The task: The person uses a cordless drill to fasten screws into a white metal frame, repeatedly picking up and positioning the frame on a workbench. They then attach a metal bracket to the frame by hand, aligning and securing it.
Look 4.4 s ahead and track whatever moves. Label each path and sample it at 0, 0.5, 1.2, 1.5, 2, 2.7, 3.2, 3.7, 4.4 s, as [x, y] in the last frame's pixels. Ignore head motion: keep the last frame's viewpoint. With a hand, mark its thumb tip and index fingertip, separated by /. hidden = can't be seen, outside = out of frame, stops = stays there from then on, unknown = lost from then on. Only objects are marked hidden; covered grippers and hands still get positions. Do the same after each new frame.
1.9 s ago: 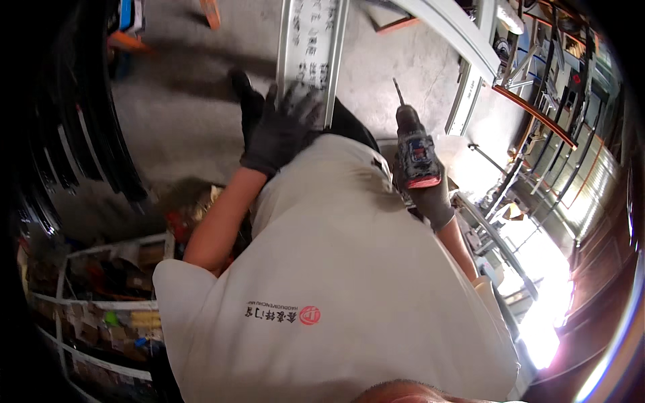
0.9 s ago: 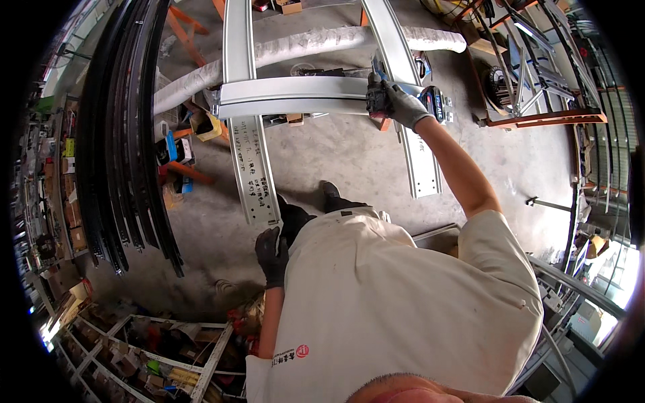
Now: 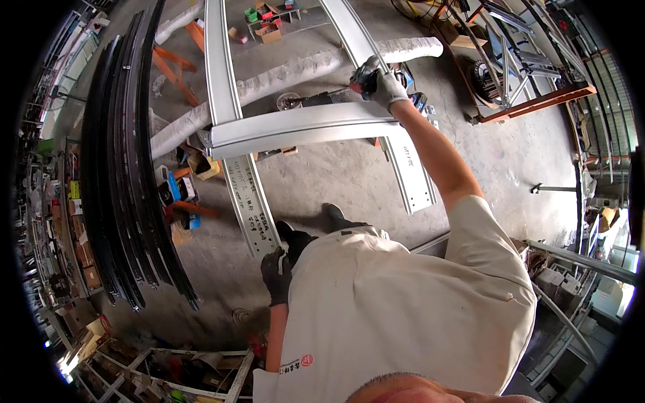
cordless drill: [367, 79] [358, 51] [325, 83] stops
small metal bracket: [281, 262] hidden hidden hidden [281, 245] [285, 246] [282, 248] hidden hidden
left hand: [286, 259]/[281, 251] [285, 274]/[279, 268] [272, 271]/[267, 262] [250, 247]/[241, 235] [258, 226]/[255, 223] [258, 229]/[257, 224] [261, 233]/[243, 210] [265, 231]/[255, 197] [259, 229]/[235, 204]
right hand: [365, 89]/[376, 75] [353, 54]/[364, 51] [355, 74]/[366, 52] [299, 249]/[302, 227] [279, 248]/[281, 243] [278, 244]/[284, 239] [275, 247]/[280, 241] stops

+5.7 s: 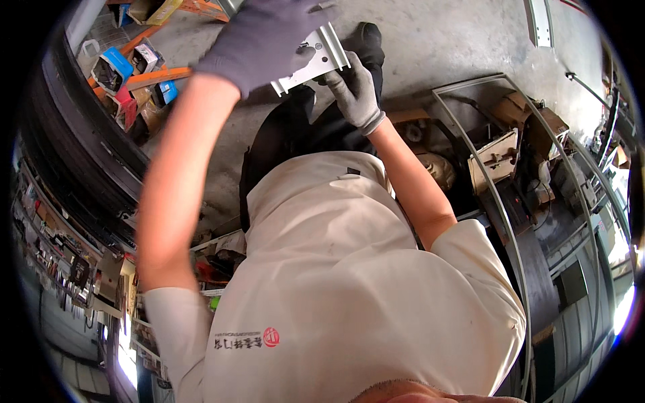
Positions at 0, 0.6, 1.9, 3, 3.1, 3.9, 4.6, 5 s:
left hand: [314, 43]/[333, 10] [321, 42]/[316, 32] [225, 14]/[238, 2] [320, 53]/[311, 48] [326, 45]/[319, 39] [343, 38]/[342, 34] [341, 39]/[339, 37] [337, 39]/[336, 36]
right hand: [325, 75]/[328, 62] [325, 78]/[323, 65] [491, 45]/[493, 25] unknown

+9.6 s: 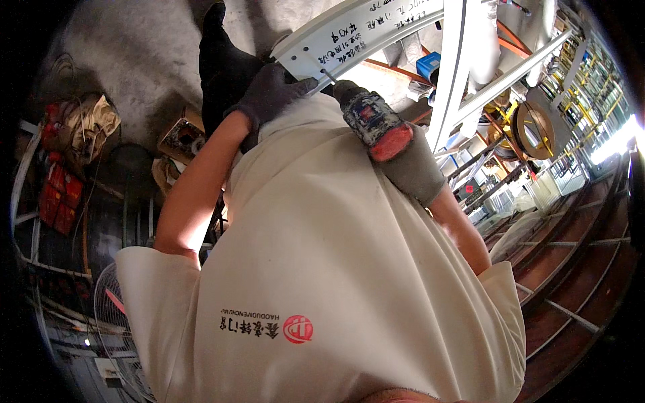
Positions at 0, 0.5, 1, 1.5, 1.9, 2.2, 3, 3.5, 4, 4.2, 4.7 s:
cordless drill: [374, 121] [377, 120] [372, 123] [372, 123] [482, 154] [494, 125] [488, 96] [503, 121] [503, 121] [503, 121] hidden
left hand: [313, 85]/[306, 71] [315, 83]/[307, 67] [314, 83]/[304, 67] [313, 85]/[304, 64] [304, 82]/[297, 59] [289, 63]/[280, 54] [256, 49]/[244, 42] [226, 52]/[221, 56] [218, 55]/[215, 42] [215, 14]/outside [323, 41]/[320, 13]
right hand: [369, 148]/[369, 131] [366, 146]/[366, 127] [367, 148]/[367, 132] [366, 149]/[367, 132] [432, 157]/[443, 136] [468, 122]/[481, 115] [464, 89]/[476, 83] [482, 103]/[497, 99] [259, 96]/[276, 78] [276, 78]/[293, 68] [286, 79]/[281, 73]

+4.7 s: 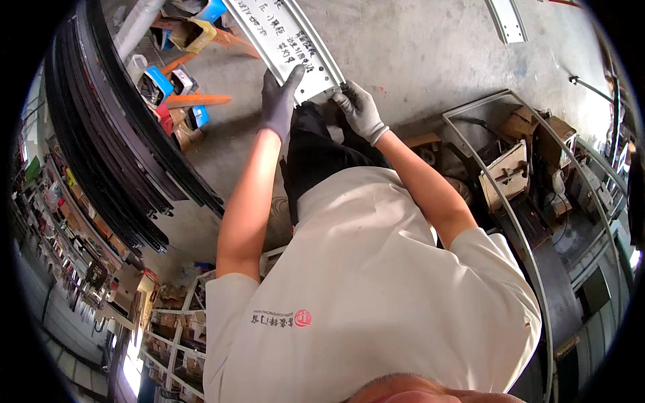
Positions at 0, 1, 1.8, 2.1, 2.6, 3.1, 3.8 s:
left hand: [301, 68]/[287, 61] [305, 72]/[291, 65] [304, 71]/[294, 66] [307, 70]/[295, 64] [315, 73]/[266, 45] [319, 74]/[265, 42] [307, 69]/[258, 50]
right hand: [334, 95]/[335, 93] [334, 94]/[334, 89] [332, 88]/[336, 85] [331, 88]/[336, 83] stops

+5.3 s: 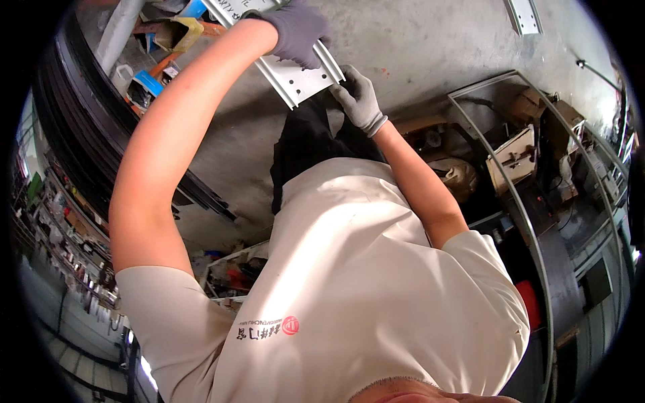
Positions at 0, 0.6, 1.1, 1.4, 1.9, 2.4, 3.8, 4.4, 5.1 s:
left hand: [314, 63]/[321, 41] [310, 61]/[314, 44] [318, 55]/[319, 40] [267, 25]/[269, 14] [289, 76]/[271, 68] [302, 87]/[300, 90] [302, 49]/[307, 55] stops
right hand: [333, 88]/[332, 73] [331, 85]/[330, 78] [340, 96]/[336, 82] [370, 99]/[368, 81] outside unknown

